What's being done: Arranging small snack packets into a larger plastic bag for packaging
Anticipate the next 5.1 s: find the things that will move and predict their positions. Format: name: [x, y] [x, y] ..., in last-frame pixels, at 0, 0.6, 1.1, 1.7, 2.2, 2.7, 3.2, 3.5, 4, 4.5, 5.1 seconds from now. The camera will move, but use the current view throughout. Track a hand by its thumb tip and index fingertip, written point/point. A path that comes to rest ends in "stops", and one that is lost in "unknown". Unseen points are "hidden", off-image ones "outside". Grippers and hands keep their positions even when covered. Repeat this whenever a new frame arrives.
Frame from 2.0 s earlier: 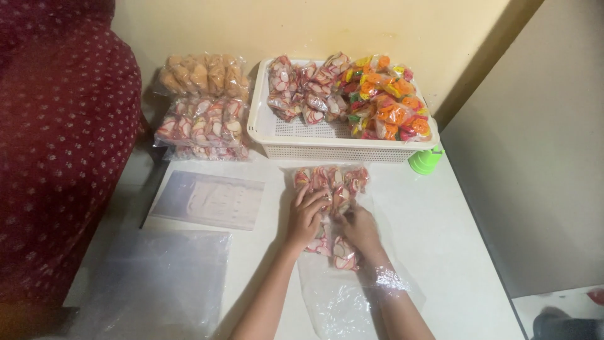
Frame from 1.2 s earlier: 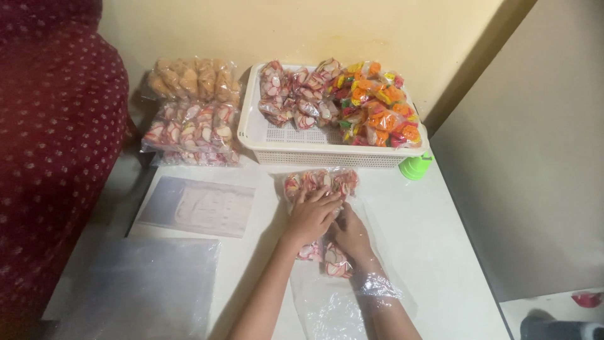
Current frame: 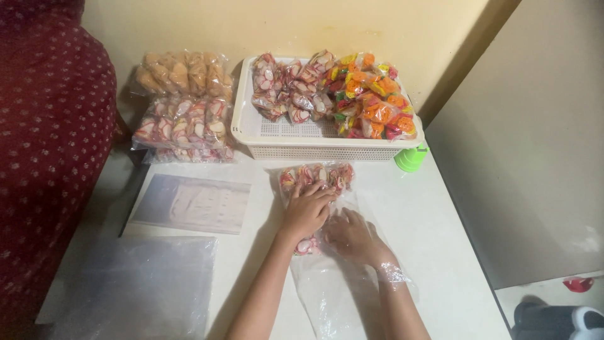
small red-and-white snack packet: [337, 238] [350, 210] [347, 207] [346, 197] [350, 206] [353, 200] stops
small red-and-white snack packet: [307, 245] [307, 245] [307, 245] [307, 245] [307, 245] [311, 240] [347, 231] [359, 221] [359, 202] [359, 200] [361, 193]
left hand: [324, 207]/[336, 200] [327, 206]/[337, 199] [328, 206]/[340, 198] [331, 202]/[341, 194] [347, 198]/[351, 196] [347, 197]/[352, 191] [347, 197]/[352, 194] [346, 196]/[351, 194] [348, 200]/[350, 195] [350, 202]/[358, 195] [337, 199]/[345, 177]
right hand: [329, 248]/[331, 220] [333, 212]/[361, 203] [336, 217]/[352, 200] [329, 226]/[345, 203] [338, 220]/[358, 197] [306, 241]/[320, 233] [342, 227]/[348, 221] [352, 233]/[358, 226] [344, 232]/[361, 202] [344, 235]/[367, 203] [350, 230]/[361, 216]

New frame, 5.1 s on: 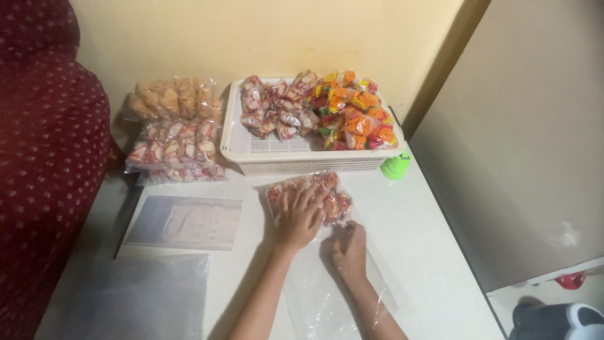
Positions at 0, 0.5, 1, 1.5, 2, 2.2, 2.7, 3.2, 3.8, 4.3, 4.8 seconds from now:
left hand: [323, 209]/[328, 187] [299, 216]/[276, 193] [297, 217]/[281, 196] [296, 216]/[284, 197] [298, 217]/[286, 198] [298, 216]/[286, 197] [297, 217]/[286, 198] [297, 215]/[286, 197] [296, 216]/[286, 198] [283, 211]/[281, 193] [273, 209]/[273, 190]
right hand: [338, 240]/[348, 225] [325, 236]/[331, 216] [312, 240]/[312, 217] [302, 243]/[302, 218] [308, 226]/[320, 202] [307, 225]/[321, 207] [315, 223]/[343, 218] [315, 224]/[338, 211] [312, 231]/[317, 222] [290, 250]/[289, 233] [297, 234]/[303, 237]

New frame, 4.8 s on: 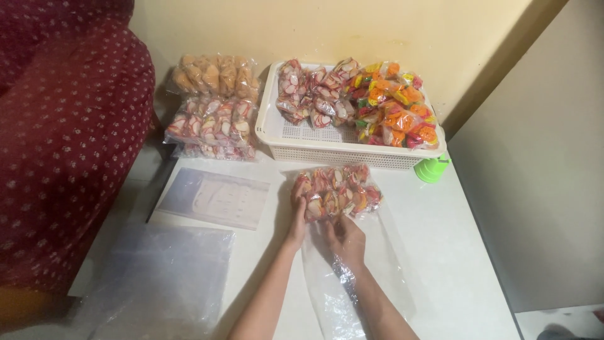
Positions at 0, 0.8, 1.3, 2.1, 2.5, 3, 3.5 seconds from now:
left hand: [301, 195]/[303, 177] [311, 197]/[304, 178] [318, 201]/[317, 184] [318, 202]/[325, 189] stops
right hand: [323, 223]/[329, 227] [314, 230]/[318, 212] [333, 227]/[336, 222] [337, 228]/[344, 211] [348, 228]/[362, 209] [349, 226]/[373, 205] [346, 224]/[362, 209]

